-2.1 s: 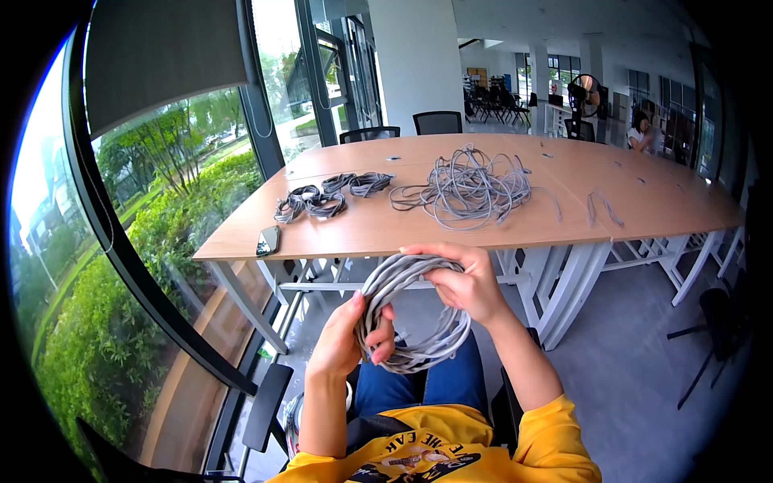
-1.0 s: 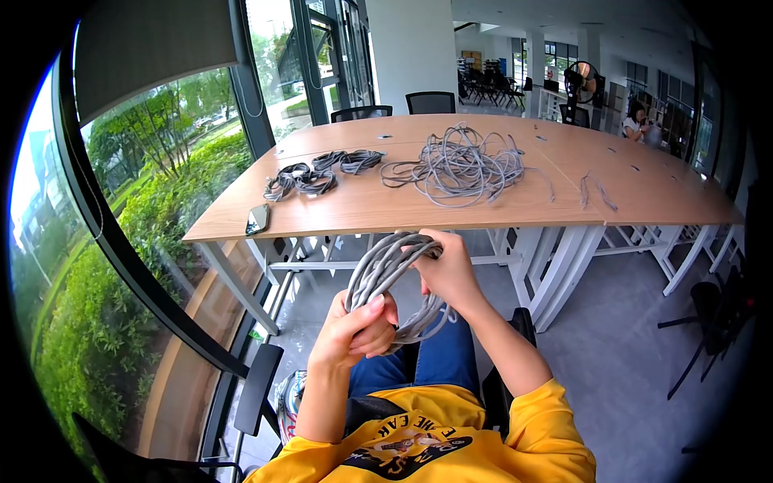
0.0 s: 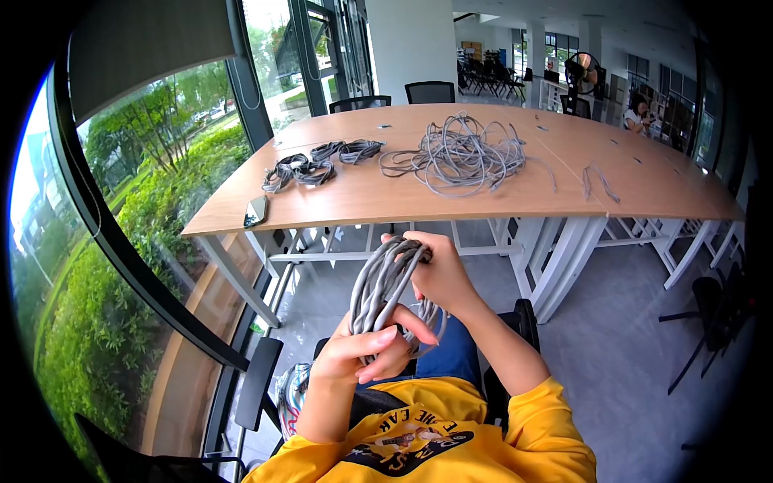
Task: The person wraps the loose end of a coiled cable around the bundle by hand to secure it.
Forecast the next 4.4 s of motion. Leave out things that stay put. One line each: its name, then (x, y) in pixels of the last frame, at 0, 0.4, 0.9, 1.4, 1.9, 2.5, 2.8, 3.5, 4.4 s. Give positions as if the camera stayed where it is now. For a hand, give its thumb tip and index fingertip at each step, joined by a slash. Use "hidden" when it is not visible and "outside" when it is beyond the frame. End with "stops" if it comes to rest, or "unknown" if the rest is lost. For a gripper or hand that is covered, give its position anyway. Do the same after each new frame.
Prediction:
gray coiled cable: (395, 297) (391, 296) (388, 292) (347, 268) (254, 254) (295, 241) (346, 255) (379, 278) (378, 280)
left hand: (387, 332)/(425, 341) (385, 330)/(420, 334) (371, 321)/(416, 259) (324, 292)/(320, 219) (236, 266)/(209, 219) (328, 236)/(343, 243) (370, 258)/(378, 274) (334, 257)/(354, 280) (317, 289)/(339, 314)
right hand: (398, 252)/(399, 264) (397, 258)/(394, 263) (399, 247)/(408, 252) (385, 265)/(370, 258) (389, 287)/(399, 287) (378, 309)/(387, 297) (374, 289)/(385, 265) (374, 232)/(382, 229) (385, 256)/(386, 198)

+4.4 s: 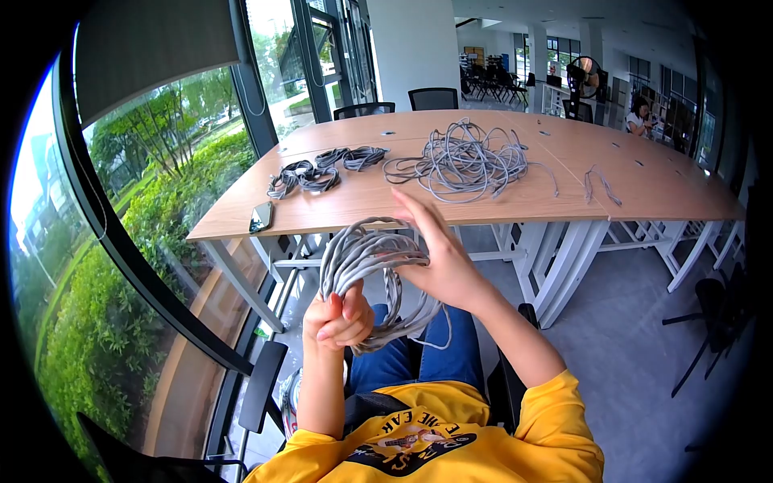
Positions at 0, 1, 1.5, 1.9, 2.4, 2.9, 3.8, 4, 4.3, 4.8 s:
gray coiled cable: (383, 284) (382, 292) (392, 286) (396, 293) (402, 285) (411, 286) (383, 271) (388, 268) stops
left hand: (323, 292)/(344, 317) (304, 301)/(325, 336) (349, 289)/(355, 293) (362, 298)/(362, 307) (376, 282)/(343, 221) (384, 287)/(371, 260) (354, 270)/(354, 308) (364, 267)/(362, 304) (381, 278)/(365, 302) (397, 280)/(401, 295)
right hand: (389, 261)/(390, 204) (378, 290)/(367, 228) (401, 252)/(400, 244) (401, 262)/(402, 252) (402, 253)/(398, 241) (408, 250)/(402, 238) (397, 253)/(396, 252) (405, 232)/(414, 249) (398, 250)/(419, 271) (388, 262)/(388, 274)

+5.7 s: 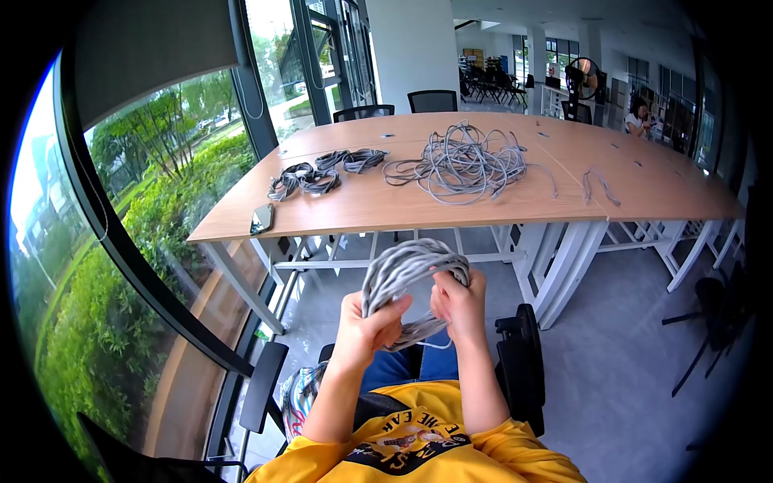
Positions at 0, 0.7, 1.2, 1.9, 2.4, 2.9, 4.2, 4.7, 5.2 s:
gray coiled cable: (414, 291) (426, 303) (427, 310) (404, 283) (405, 291) (388, 287) (288, 258) (258, 262) (317, 256)
left hand: (403, 298)/(388, 322) (421, 321)/(402, 343) (423, 327)/(401, 351) (395, 298)/(378, 313) (413, 343)/(426, 330) (349, 291)/(385, 303) (225, 281)/(244, 221) (232, 266)/(229, 230) (340, 252)/(353, 251)
right hand: (433, 268)/(440, 290) (449, 285)/(456, 306) (449, 292)/(441, 290) (422, 253)/(430, 272) (422, 260)/(435, 274) (402, 248)/(423, 272) (398, 283)/(390, 303) (406, 299)/(410, 308) (374, 317)/(377, 314)

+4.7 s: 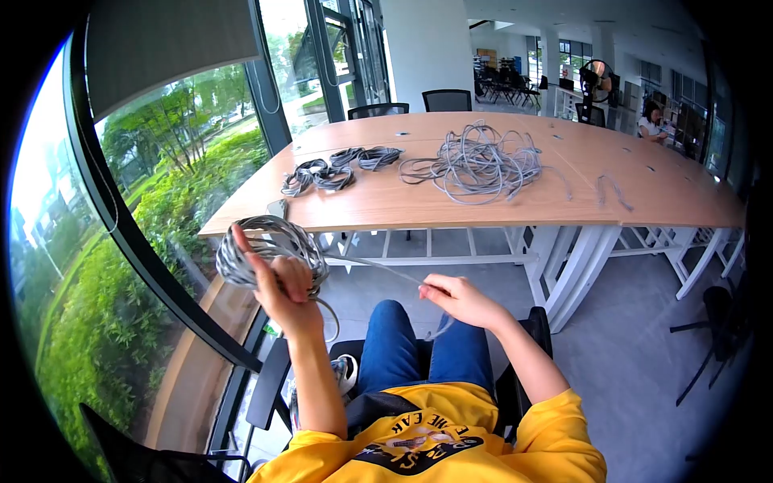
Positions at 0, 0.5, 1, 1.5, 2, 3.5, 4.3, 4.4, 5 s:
gray coiled cable: (273, 257) (335, 252) (372, 273) (388, 281) (398, 287) (404, 278) (404, 283) stops
left hand: (247, 260)/(245, 223) (358, 248)/(371, 248) (333, 250)/(342, 271) (345, 256)/(364, 296) (338, 258)/(352, 302) (328, 254)/(364, 307) (335, 271)/(361, 327) (325, 262)/(353, 320) (321, 270)/(405, 279)
right hand: (422, 298)/(426, 307) (392, 316)/(395, 312) (410, 276)/(416, 278) (401, 257)/(409, 249) (394, 237)/(411, 235) (424, 244)/(426, 239) (417, 245)/(416, 247) stops

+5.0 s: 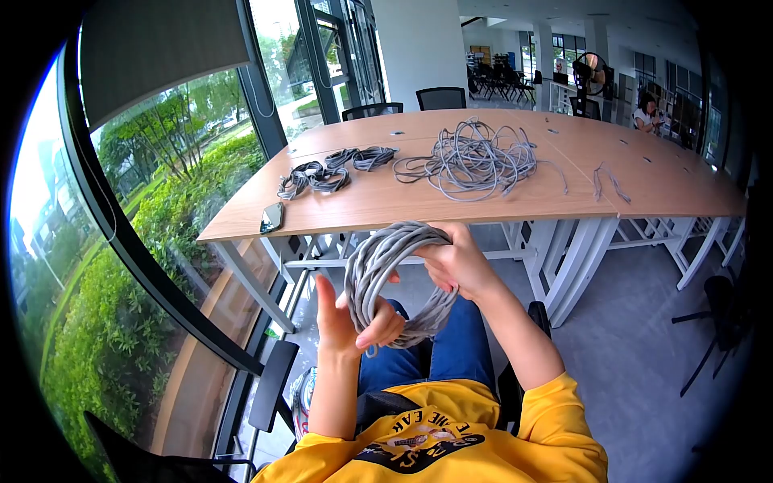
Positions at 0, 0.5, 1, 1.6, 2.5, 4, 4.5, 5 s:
gray coiled cable: (400, 284) (408, 294) (409, 296) (392, 296) (302, 254) (377, 283) (382, 293) (396, 293)
left hand: (314, 271)/(396, 277) (343, 279)/(397, 312) (395, 310)/(425, 316) (334, 292)/(383, 248) (328, 240)/(313, 216) (334, 266)/(343, 305) (331, 283)/(348, 323) (335, 270)/(350, 308)
right hand: (414, 247)/(411, 250) (408, 261)/(407, 260) (404, 253)/(397, 250) (398, 271)/(390, 261) (381, 296)/(385, 288) (424, 214)/(420, 216) (387, 286)/(411, 209) (390, 249)/(399, 259)

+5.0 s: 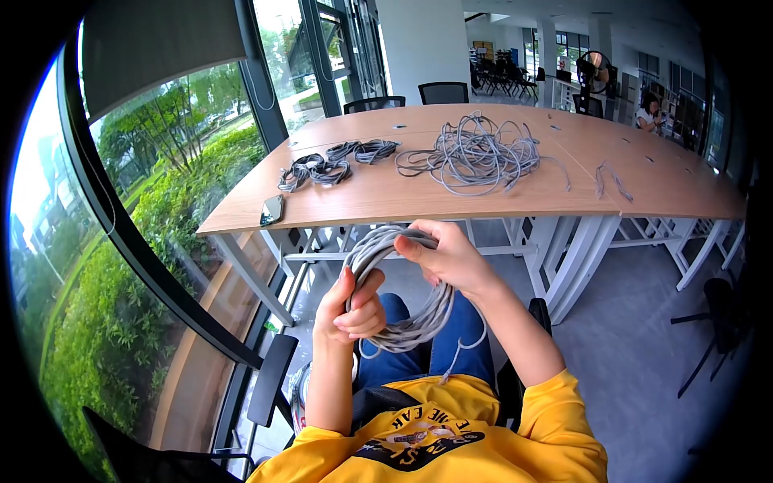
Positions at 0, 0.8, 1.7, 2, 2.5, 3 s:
gray coiled cable: (399, 287) (406, 284) (407, 290) (408, 291) (412, 293) (410, 300)
left hand: (337, 264)/(352, 303) (378, 262)/(371, 294) unknown
right hand: (394, 242)/(402, 253) (395, 245)/(410, 247) (393, 252)/(414, 254) (394, 253)/(414, 252) (399, 251)/(420, 256) (396, 254)/(419, 263)

